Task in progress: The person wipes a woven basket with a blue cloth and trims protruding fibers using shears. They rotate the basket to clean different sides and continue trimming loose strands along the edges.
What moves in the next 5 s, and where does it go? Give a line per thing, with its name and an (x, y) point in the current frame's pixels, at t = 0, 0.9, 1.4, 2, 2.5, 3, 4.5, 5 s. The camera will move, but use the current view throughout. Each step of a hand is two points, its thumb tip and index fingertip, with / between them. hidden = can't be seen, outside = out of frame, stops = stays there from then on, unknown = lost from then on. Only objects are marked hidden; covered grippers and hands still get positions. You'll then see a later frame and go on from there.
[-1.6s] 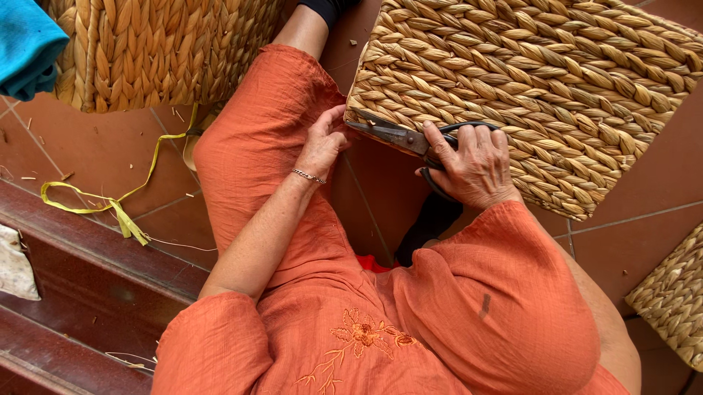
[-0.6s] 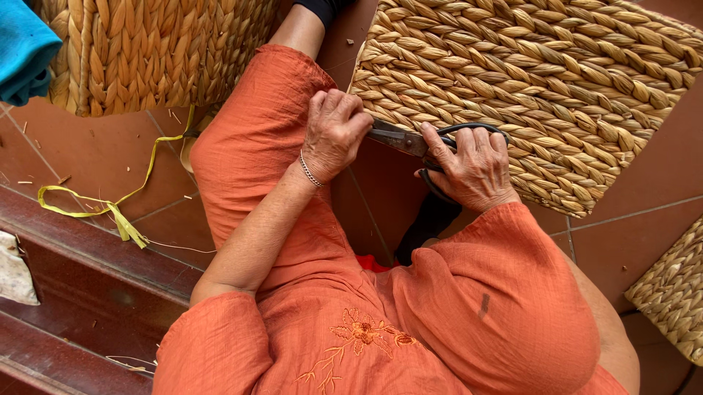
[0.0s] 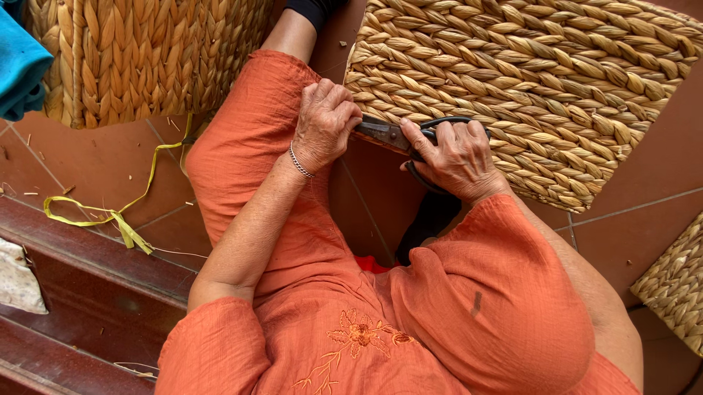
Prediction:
black-handled metal shears: (402, 138) (531, 123) (689, 218) (641, 210) (568, 209) stops
wide rectangular woven basket: (521, 92) (517, 88) (486, 86) (476, 78) (480, 75) (521, 61) outside outside
blue cloth: (20, 66) (20, 66) (20, 66) (20, 66) (20, 66) (20, 66) (20, 66) (44, 25)
left hand: (362, 117)/(355, 115) (390, 50)/(392, 49) (386, 46)/(364, 20) (365, 47)/(362, 41) (363, 61)/(365, 57) (400, 76)/(383, 26) outside outside
right hand: (406, 168)/(402, 121) (501, 156)/(549, 120) (634, 207)/(670, 208) (592, 211)/(628, 203) (603, 202)/(602, 190) (625, 183)/(618, 165) unknown

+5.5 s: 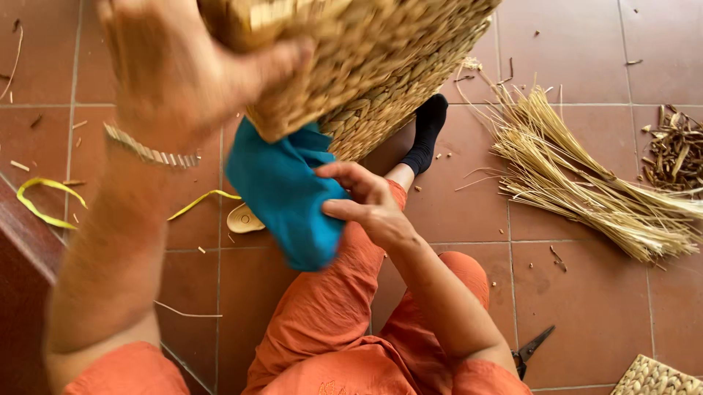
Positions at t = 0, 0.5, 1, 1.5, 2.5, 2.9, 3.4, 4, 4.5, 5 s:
wide rectangular woven basket: (323, 61) (331, 64) (338, 115) stops
blue cloth: (286, 192) (411, 213) (513, 284) (447, 324) (362, 234) (373, 237) (382, 244) (424, 272) (383, 286) (411, 269)
narrow woven basket with handle cutouts: (657, 380) (657, 380) (657, 380) (657, 380) outside outside outside outside (541, 285) (563, 302)
right hand: (333, 208)/(327, 176) (463, 220)/(460, 200) (543, 283)/(537, 266) (452, 325)/(475, 306) outside outside outside outside (565, 306)/(570, 307) (531, 349)/(541, 329)

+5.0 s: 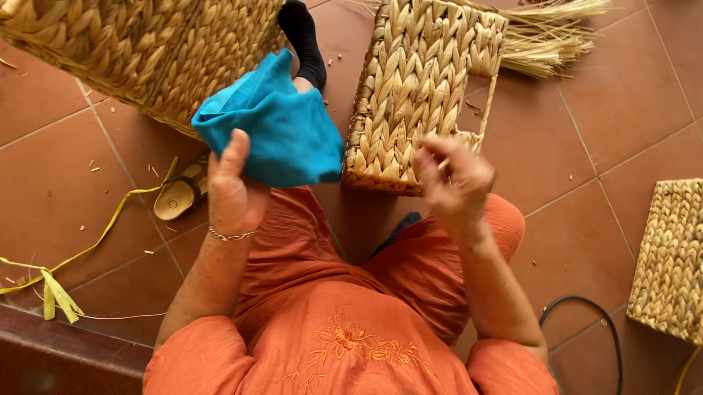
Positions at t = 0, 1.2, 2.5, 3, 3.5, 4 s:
blue cloth: (270, 126) (399, 123) (419, 171) (473, 7) (424, 172) (517, 105)
narrow woven basket with handle cutouts: (423, 97) (433, 71) (437, 93) (442, 94) (460, 92) (405, 121)
left hand: (238, 136)/(244, 109) (394, 179)/(375, 120) (396, 193)/(367, 105) (402, 189)/(374, 110) (385, 169)/(385, 87) (303, 162)/(325, 96)
right hand: (417, 153)/(420, 134) (415, 148)/(398, 121) (425, 199)/(400, 172) (443, 40)/outside (432, 190)/(412, 173) (516, 95)/(514, 75)

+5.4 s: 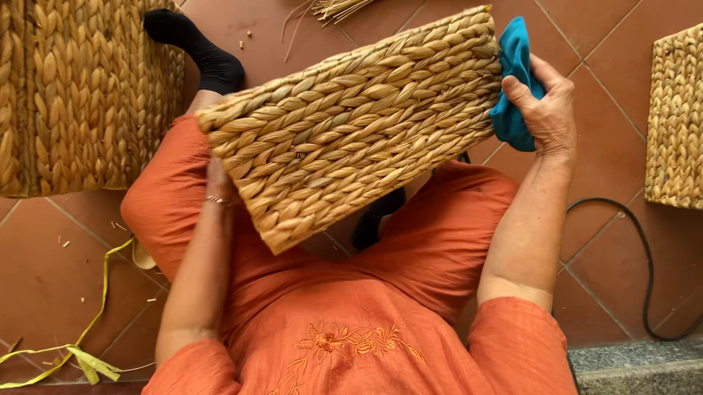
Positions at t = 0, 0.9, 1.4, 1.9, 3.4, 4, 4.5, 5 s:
blue cloth: (515, 86) (368, 94) (265, 153) (359, 91) (573, 145) (576, 140) (547, 110) (393, 92)
narrow woven basket with handle cutouts: (351, 126) (360, 127) (362, 119) (363, 122) (362, 129) (362, 124) (362, 124) (364, 115)
left hand: (215, 127)/(234, 117) (255, 166)/(242, 149) (260, 165)/(252, 146) (252, 160)/(241, 143) (298, 150)/(285, 129) (481, 130)/(484, 124) (394, 230)/(410, 217) (266, 164)/(253, 146)
right hand: (499, 81)/(515, 56) (395, 118)/(376, 103) (276, 176)/(258, 158) (359, 115)/(357, 89) (602, 159)/(581, 134) (595, 163)/(583, 138) (537, 126)/(571, 106) (377, 125)/(393, 84)

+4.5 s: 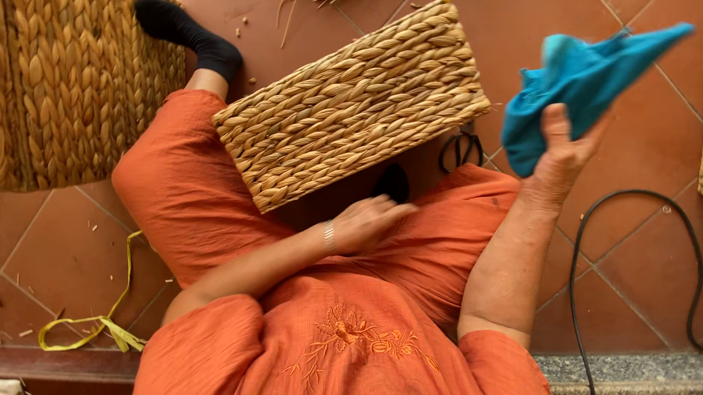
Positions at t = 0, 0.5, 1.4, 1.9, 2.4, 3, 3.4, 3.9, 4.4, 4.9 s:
blue cloth: (571, 88) (389, 74) (260, 153) (378, 59) (491, 22) (396, 11) (245, 97) (307, 70) (373, 40) (266, 162)
narrow woven basket with handle cutouts: (351, 108) (359, 101) (364, 98) (358, 102) (352, 107) (344, 49) (332, 49) (317, 57) (302, 67) (358, 99)
left hand: (393, 224)/(410, 211) (261, 155)/(251, 136) (267, 146)/(267, 131) (256, 137)/(257, 120) (256, 137)/(254, 118) (259, 91)/(252, 87) (265, 88)/(254, 73) (250, 90)/(249, 74) outside (252, 149)/(269, 136)
right hand: (556, 108)/(604, 81) (373, 111)/(387, 64) (280, 181)/(268, 152) (386, 89)/(395, 74) (469, 60)/(488, 23) (341, 62)/(320, 33) (278, 119)/(246, 105) (339, 53)/(318, 19) (362, 45)/(339, 10) (308, 182)/(277, 162)

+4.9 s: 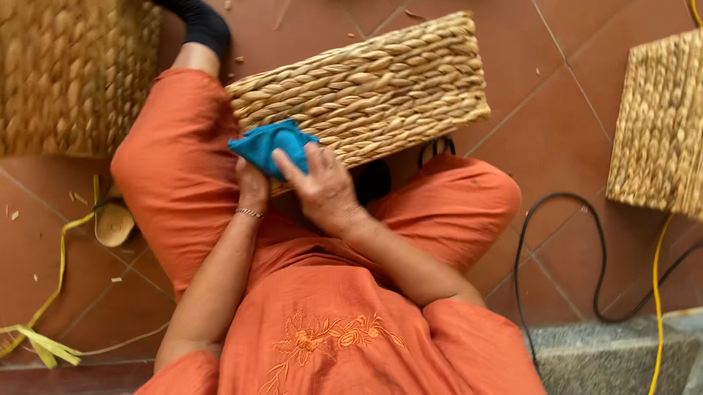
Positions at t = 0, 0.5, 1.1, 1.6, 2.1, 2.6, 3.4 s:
blue cloth: (275, 148) (342, 82) (497, 85) (544, 85) (331, 134) (278, 117) outside
narrow woven basket with handle cutouts: (360, 97) (354, 105) (349, 106) (373, 88) (346, 60) (352, 72) (359, 51)
left hand: (246, 135)/(260, 124) (233, 142)/(241, 128) (236, 139)/(245, 125) (228, 122)/(234, 111) (215, 83)/(209, 53) (248, 75)/(252, 64) (253, 25)/(256, 13)
right hand: (313, 171)/(288, 150) (354, 120)/(347, 87) (489, 83)/(503, 60) (534, 121)/(552, 76) (361, 167)/(347, 135) (338, 131)/(303, 104) outside

